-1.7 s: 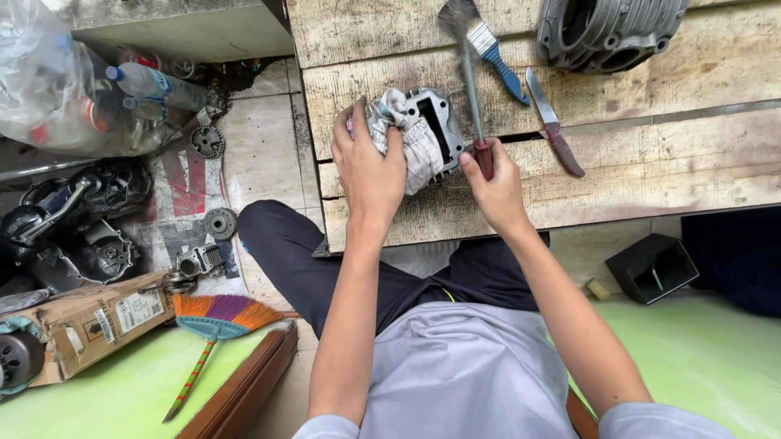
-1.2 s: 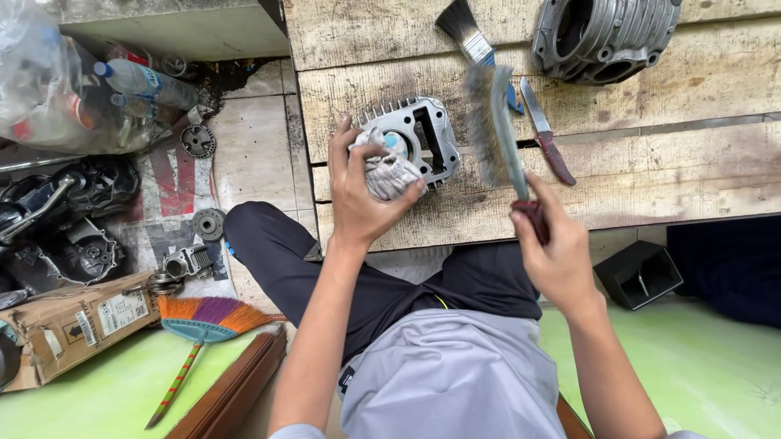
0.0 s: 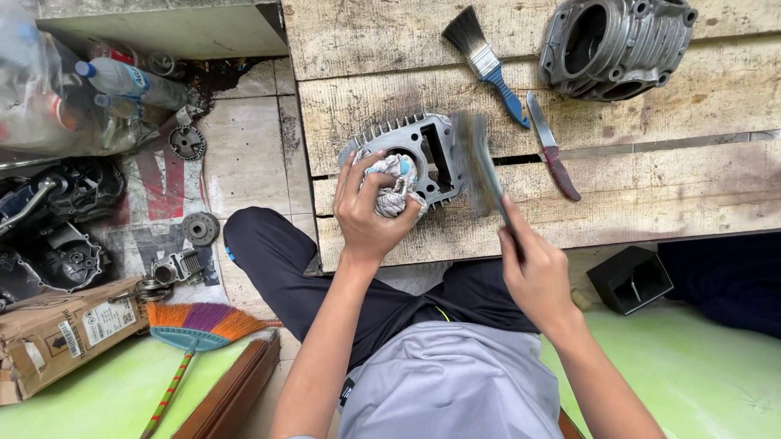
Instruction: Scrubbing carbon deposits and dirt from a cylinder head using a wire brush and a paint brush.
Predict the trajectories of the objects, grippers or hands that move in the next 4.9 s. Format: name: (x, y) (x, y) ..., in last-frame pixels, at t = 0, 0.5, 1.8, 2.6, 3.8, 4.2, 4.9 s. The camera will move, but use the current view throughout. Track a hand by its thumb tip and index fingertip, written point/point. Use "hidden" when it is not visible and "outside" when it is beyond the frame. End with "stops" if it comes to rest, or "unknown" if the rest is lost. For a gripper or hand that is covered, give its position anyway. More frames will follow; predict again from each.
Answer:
wire brush with red handle: (491, 183) (479, 154) (495, 168) (521, 224) (476, 115) (465, 149) (502, 155)
right hand: (500, 229)/(499, 195) (490, 204)/(489, 168) (496, 212)/(500, 178) (510, 268)/(520, 235) (504, 173)/(502, 119) (505, 202)/(500, 167) (532, 214)/(532, 176)

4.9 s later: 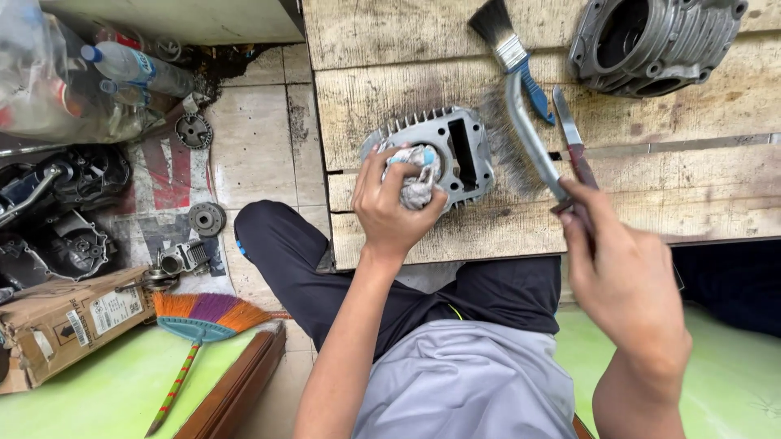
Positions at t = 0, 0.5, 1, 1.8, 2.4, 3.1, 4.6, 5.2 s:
wire brush with red handle: (537, 152) (465, 64) (499, 116) (525, 176) (533, 169) (511, 94) (501, 111) (461, 78)
left hand: (438, 178)/(421, 171) (434, 180)/(419, 173) (434, 178)/(420, 170) (438, 173)/(423, 163) (435, 173)/(425, 149) (442, 166)/(419, 132) (443, 166)/(432, 143) (440, 161)/(430, 139)
right hand: (568, 216)/(569, 176) (486, 106)/(476, 82) (516, 177)/(513, 146) (548, 233)/(550, 196) (552, 239)/(549, 202) (523, 147)/(521, 127) (524, 158)/(520, 135) (474, 126)/(471, 90)

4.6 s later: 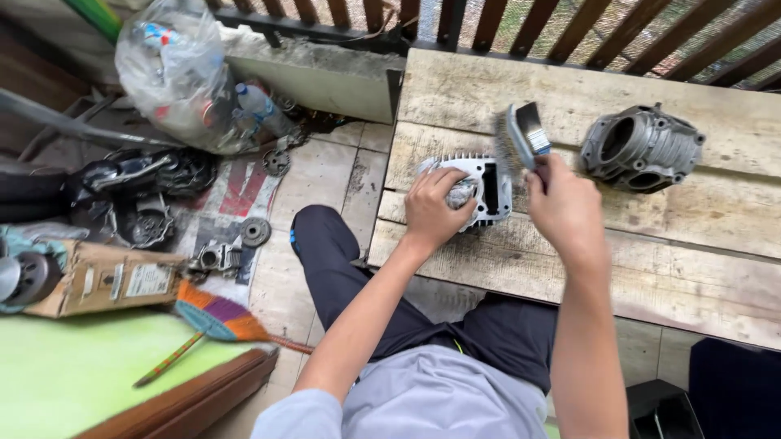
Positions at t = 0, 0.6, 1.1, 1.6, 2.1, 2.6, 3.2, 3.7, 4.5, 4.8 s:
wire brush with red handle: (522, 149) (500, 134) (529, 162) (533, 145) (511, 133) (524, 170) (541, 170) (518, 143) (535, 152) (508, 213)
right hand: (533, 181)/(533, 171) (503, 167)/(505, 146) (536, 197)/(541, 176) (531, 181)/(535, 164) (513, 166)/(516, 150) (528, 214)/(534, 192) (540, 205)/(548, 183) (526, 173)/(531, 153) (535, 194)/(545, 172) (507, 262)/(516, 238)

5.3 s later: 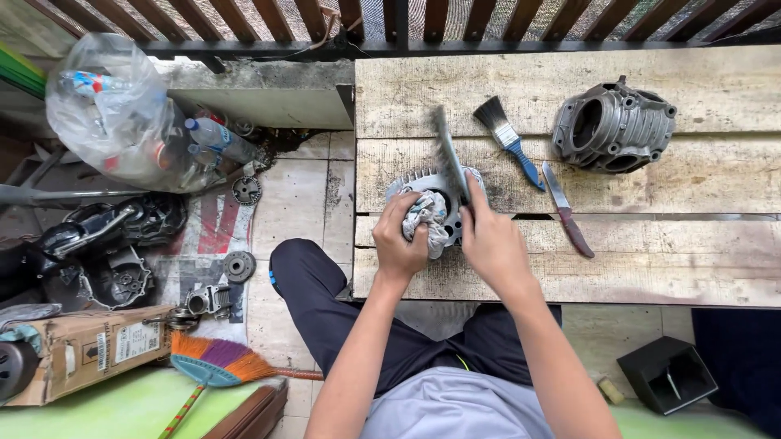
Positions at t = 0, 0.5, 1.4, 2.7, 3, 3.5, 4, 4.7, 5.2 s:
crumpled white rag: (425, 221) (420, 217) (417, 216) (409, 215) (411, 219) stops
wire brush with red handle: (453, 165) (469, 226) (455, 189) (473, 244) (463, 175) (472, 238) (463, 198) (463, 174) (458, 154)
left hand: (424, 218)/(425, 194) (412, 222)/(415, 191) (406, 220)/(410, 189) (399, 207)/(411, 208) (408, 207)/(417, 212) stops
right hand: (466, 213)/(470, 177) (476, 279)/(484, 234) (467, 235)/(470, 196) (479, 300)/(491, 254) (468, 221)/(478, 183) (476, 293)/(482, 250) (472, 253)/(480, 211) (467, 226)/(477, 187) (465, 204)/(470, 164)

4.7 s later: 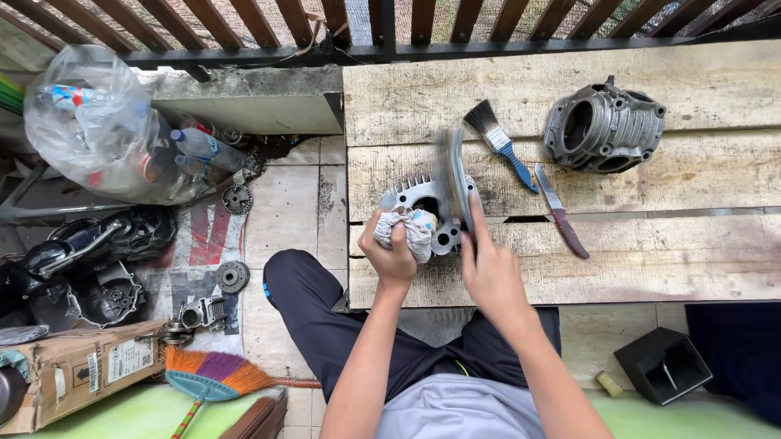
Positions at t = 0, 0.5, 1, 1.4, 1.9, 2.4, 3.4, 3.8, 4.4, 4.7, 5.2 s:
crumpled white rag: (406, 230) (411, 231) (410, 233) (407, 233) (386, 239) (380, 238) (418, 233) (430, 240) (431, 240) (424, 240) (422, 238)
wire brush with red handle: (459, 183) (453, 163) (466, 256) (431, 162) (455, 235) (446, 228) (488, 250) (480, 201) (461, 153) (483, 222) (426, 145)
left hand: (403, 222)/(407, 221) (406, 221)/(411, 222) (402, 226)/(410, 219) (399, 225)/(409, 220) (363, 239)/(373, 212) (357, 238)/(367, 213) (427, 237)/(420, 211) (444, 252)/(439, 221) (440, 247)/(435, 227) (432, 243)/(427, 226) (428, 240)/(425, 225)
right hand: (465, 236)/(473, 196) (461, 214)/(465, 173) (481, 312)/(488, 265) (446, 208)/(447, 166) (466, 287)/(465, 244) (460, 279)/(462, 235) (495, 301)/(502, 259) (487, 251)/(490, 210) (470, 204)/(473, 165) (487, 273)/(491, 231) (434, 190)/(431, 152)

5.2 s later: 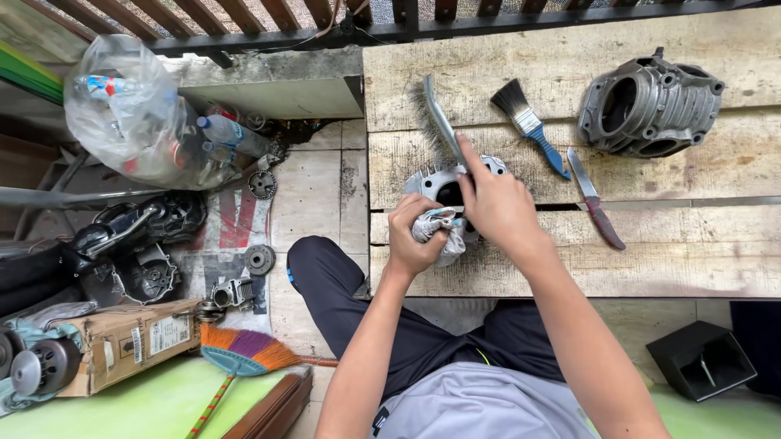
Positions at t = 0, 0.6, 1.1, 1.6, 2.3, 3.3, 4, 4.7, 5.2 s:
crumpled white rag: (441, 229) (432, 235) (431, 237) (430, 236) (424, 231) (441, 230) stops
wire brush with red handle: (445, 132) (442, 171) (489, 232) (443, 150) (443, 159) (485, 179) (478, 156) (459, 135) (494, 200)
left hand: (447, 231)/(444, 216) (438, 234)/(440, 221) (436, 236)/(439, 223) (434, 236)/(439, 223) (426, 230)/(430, 221) (451, 236)/(447, 219) stops
right hand: (454, 180)/(451, 139) (464, 219)/(462, 176) (501, 285)/(499, 241) (459, 202)/(459, 159) (458, 212)/(459, 173) (497, 235)/(504, 190) (488, 208)/(493, 168) (468, 186)/(470, 145) (505, 254)/(511, 208)

